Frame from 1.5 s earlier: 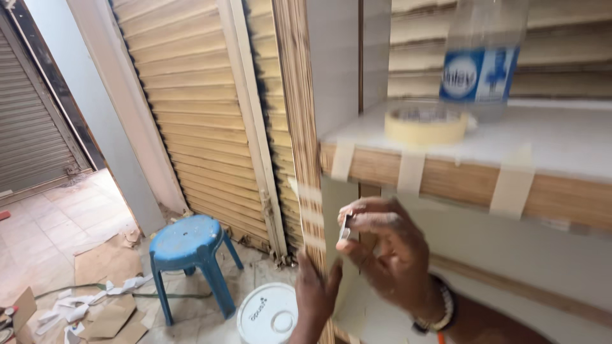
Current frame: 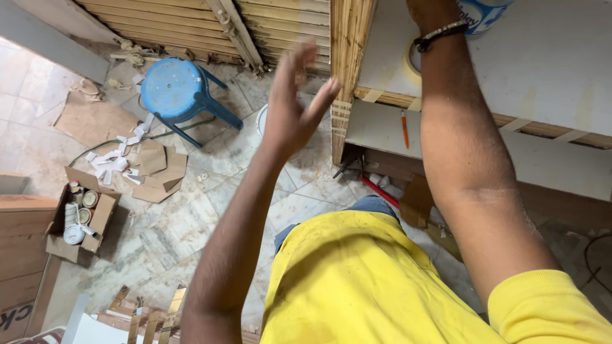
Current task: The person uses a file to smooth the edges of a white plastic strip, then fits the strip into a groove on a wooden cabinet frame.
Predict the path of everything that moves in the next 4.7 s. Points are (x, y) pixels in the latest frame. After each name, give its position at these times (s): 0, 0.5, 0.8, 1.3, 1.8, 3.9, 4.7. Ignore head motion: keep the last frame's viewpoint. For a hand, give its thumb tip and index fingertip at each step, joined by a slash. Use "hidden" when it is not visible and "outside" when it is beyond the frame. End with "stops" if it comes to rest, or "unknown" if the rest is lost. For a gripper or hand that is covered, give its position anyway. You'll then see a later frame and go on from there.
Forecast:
left hand: (335, 90)/(310, 54) outside unknown

